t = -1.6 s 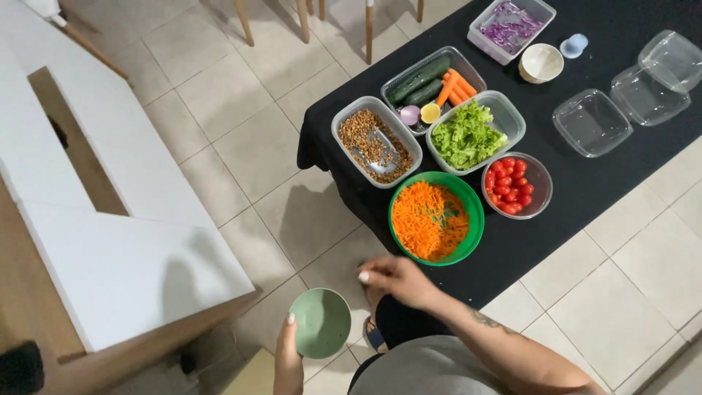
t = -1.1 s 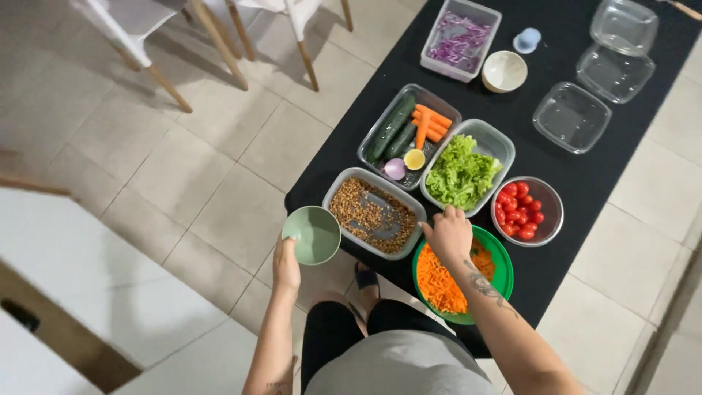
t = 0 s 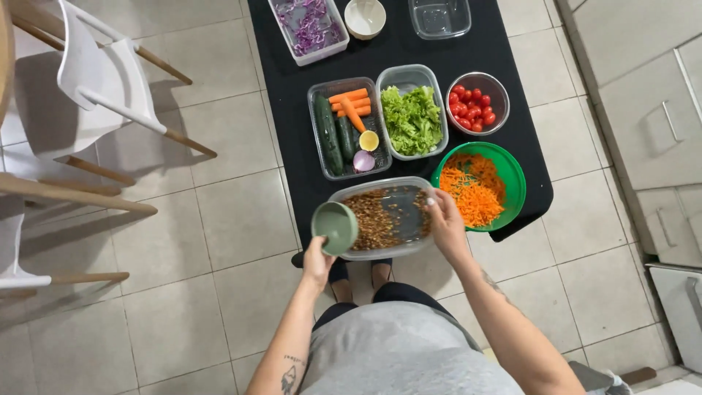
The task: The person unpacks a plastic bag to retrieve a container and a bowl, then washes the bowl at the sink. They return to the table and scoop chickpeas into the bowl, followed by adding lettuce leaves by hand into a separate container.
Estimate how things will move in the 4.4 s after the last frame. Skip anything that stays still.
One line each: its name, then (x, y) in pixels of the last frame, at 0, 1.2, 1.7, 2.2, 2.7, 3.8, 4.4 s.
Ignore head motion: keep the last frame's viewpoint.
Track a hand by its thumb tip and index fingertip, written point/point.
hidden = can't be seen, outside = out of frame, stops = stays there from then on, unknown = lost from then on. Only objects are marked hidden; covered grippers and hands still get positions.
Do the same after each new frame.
small pale green bowl: (335, 227) (323, 227) (326, 225) (334, 218) (369, 209) (357, 216) (392, 204)
translucent rectangular chickpea tub: (384, 218) (380, 210) (380, 210) (380, 210) (377, 209) (377, 210) (371, 209)
left hand: (326, 233)/(330, 231) (320, 238)/(323, 231) (321, 234)/(323, 228) (318, 227)/(323, 222) (337, 217)/(332, 207) (344, 218)/(335, 202) (339, 219)/(333, 201)
right hand: (431, 199)/(432, 187) (338, 232)/(338, 206) (345, 226)/(340, 201) (370, 202)/(364, 192) (386, 210)/(385, 189) (367, 209)/(362, 191) (411, 198)/(405, 185)

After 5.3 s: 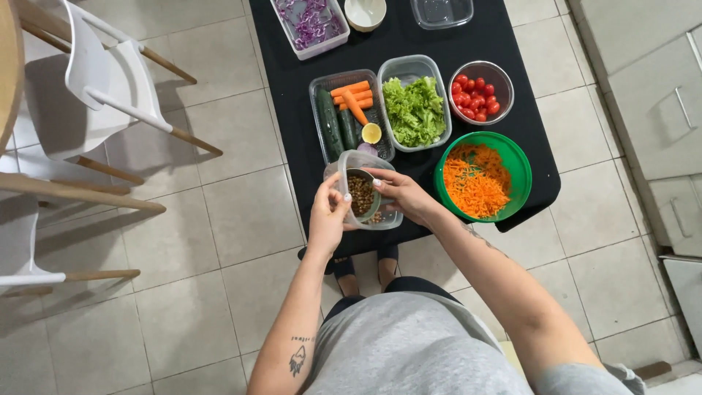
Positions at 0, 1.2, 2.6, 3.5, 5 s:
small pale green bowl: (361, 193) (412, 184) (429, 180) (384, 206) (395, 203)
translucent rectangular chickpea tub: (364, 192) (369, 219) (369, 197) (370, 207) (370, 207)
left hand: (346, 195)/(339, 175) (342, 245)/(324, 227) (347, 229)/(335, 209) (367, 218)/(368, 197) (350, 223)/(350, 221)
right hand: (368, 182)/(361, 169) (440, 176)/(431, 164) (463, 179)/(451, 162) (407, 200)/(401, 188) (421, 200)/(414, 187)

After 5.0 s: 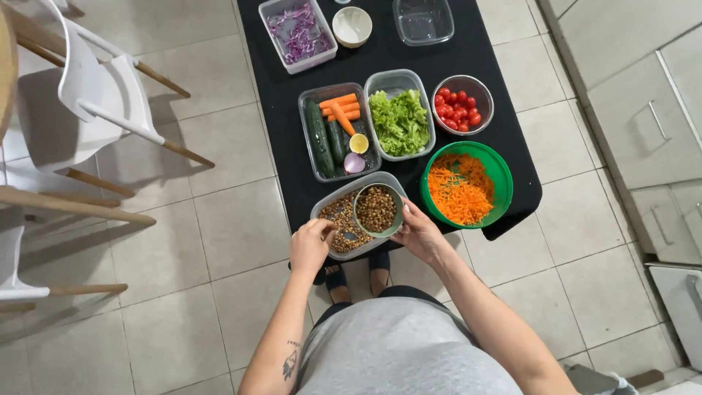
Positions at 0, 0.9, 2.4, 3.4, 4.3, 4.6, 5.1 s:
small pale green bowl: (378, 210) (523, 272) outside outside outside outside outside
left hand: (334, 230)/(334, 227) (396, 251)/(379, 265) (607, 130)/(600, 137) (564, 44)/(554, 55) (611, 2)/outside (619, 45)/(613, 52) (557, 44)/(568, 53)
right hand: (403, 207)/(396, 194) (548, 285)/(538, 271) outside outside outside outside outside

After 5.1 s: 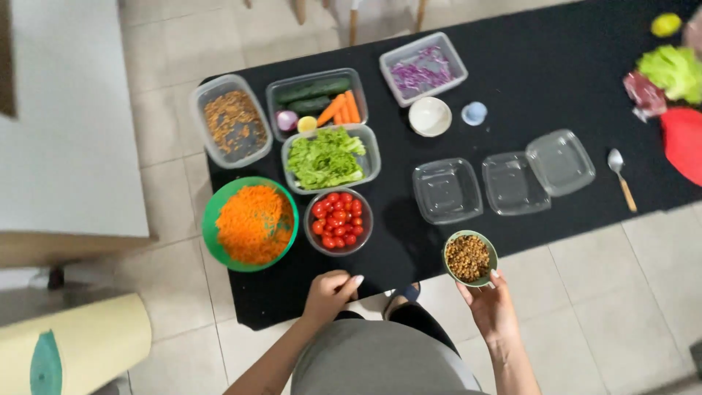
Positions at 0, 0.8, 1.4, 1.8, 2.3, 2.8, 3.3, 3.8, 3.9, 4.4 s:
small pale green bowl: (471, 258) (563, 293) (553, 262) (593, 259) (542, 217) (528, 211) (523, 214) (528, 224) (519, 230) (532, 232)
clear square plastic container: (446, 191) (446, 191) (438, 184) (471, 200) (485, 208) (484, 205) (486, 207) (489, 212) stops
left hand: (356, 275)/(351, 294) (429, 200)/(425, 203) (425, 197)/(418, 196) (447, 205)/(438, 187) (464, 221)/(466, 196) (455, 220)/(460, 201) (453, 221)/(459, 204) (460, 220)/(466, 205) stops
right hand: (491, 271)/(487, 264) (579, 311)/(573, 306) (574, 277)/(561, 269) (622, 282)/(602, 259) (564, 233)/(571, 207) (517, 230)/(543, 200) (510, 237)/(536, 206) (514, 259)/(533, 230) (515, 265)/(535, 238) (519, 266)/(546, 242)

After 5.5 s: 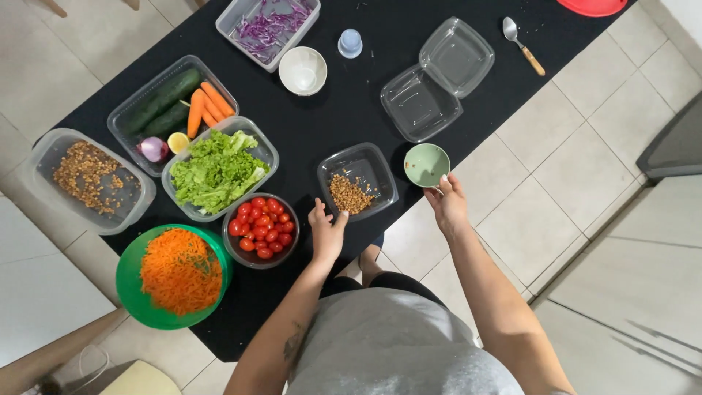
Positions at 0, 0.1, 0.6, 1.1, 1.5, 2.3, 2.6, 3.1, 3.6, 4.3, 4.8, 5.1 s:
bunch of green lettuce leaves: (216, 171) (216, 171) (216, 171) (216, 171) (216, 171) (216, 171) (216, 171) (216, 171) (216, 171) (216, 171) (216, 170) (197, 178)
left hand: (343, 213)/(318, 199) (344, 219)/(323, 195) (344, 181)/(344, 176) (344, 191)/(352, 184) (350, 200)/(358, 189) (363, 198)/(365, 196) (355, 207)/(359, 202) (343, 215)/(356, 202) (351, 188)/(352, 184) (251, 206)/(250, 203) (217, 181)/(217, 178) (145, 183)/(149, 176)
right hand: (445, 179)/(444, 176) (443, 175)/(442, 175) (383, 200)/(383, 204) (383, 199)/(382, 200) (384, 196)/(384, 199) (383, 196)/(383, 198) (384, 196)/(384, 198) (383, 194)/(383, 197) (382, 198)/(383, 200) (394, 218)/(394, 230) (340, 246)/(341, 248) (263, 216)/(263, 209)

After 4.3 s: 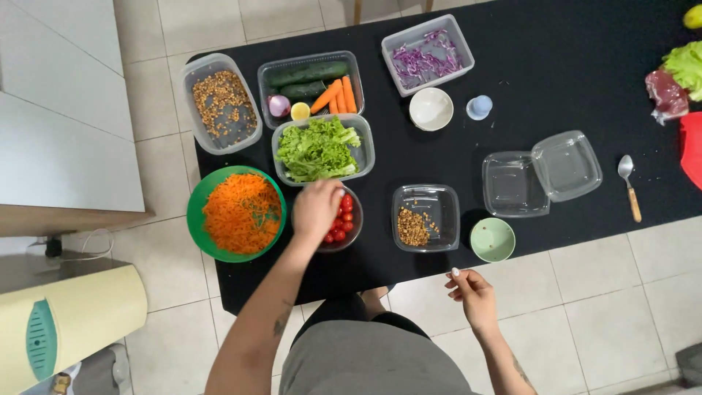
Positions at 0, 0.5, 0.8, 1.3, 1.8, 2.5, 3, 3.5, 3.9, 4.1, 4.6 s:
bunch of green lettuce leaves: (318, 150) (321, 147) (308, 145) (307, 144) (312, 137) (280, 141) (273, 146) (266, 150) (264, 154) (274, 154) (283, 145)
left hand: (346, 192)/(345, 189) (323, 157)/(323, 155) (280, 129)/(282, 125) (290, 153)/(285, 148) (304, 161)/(298, 138) (266, 143)/(257, 138) (266, 149)/(258, 140) (258, 150)/(244, 147) (264, 158)/(239, 153) (264, 162)/(253, 153) (276, 151)/(263, 134)
right hand: (458, 269)/(451, 279) (403, 266)/(401, 268) (355, 205)/(357, 200) (342, 154)/(344, 151) (350, 135)/(346, 120) (348, 135)/(345, 131) (339, 139)/(337, 130) (347, 123)/(345, 113) (354, 130)/(356, 124) (349, 126)/(352, 120) (308, 175)/(324, 162)

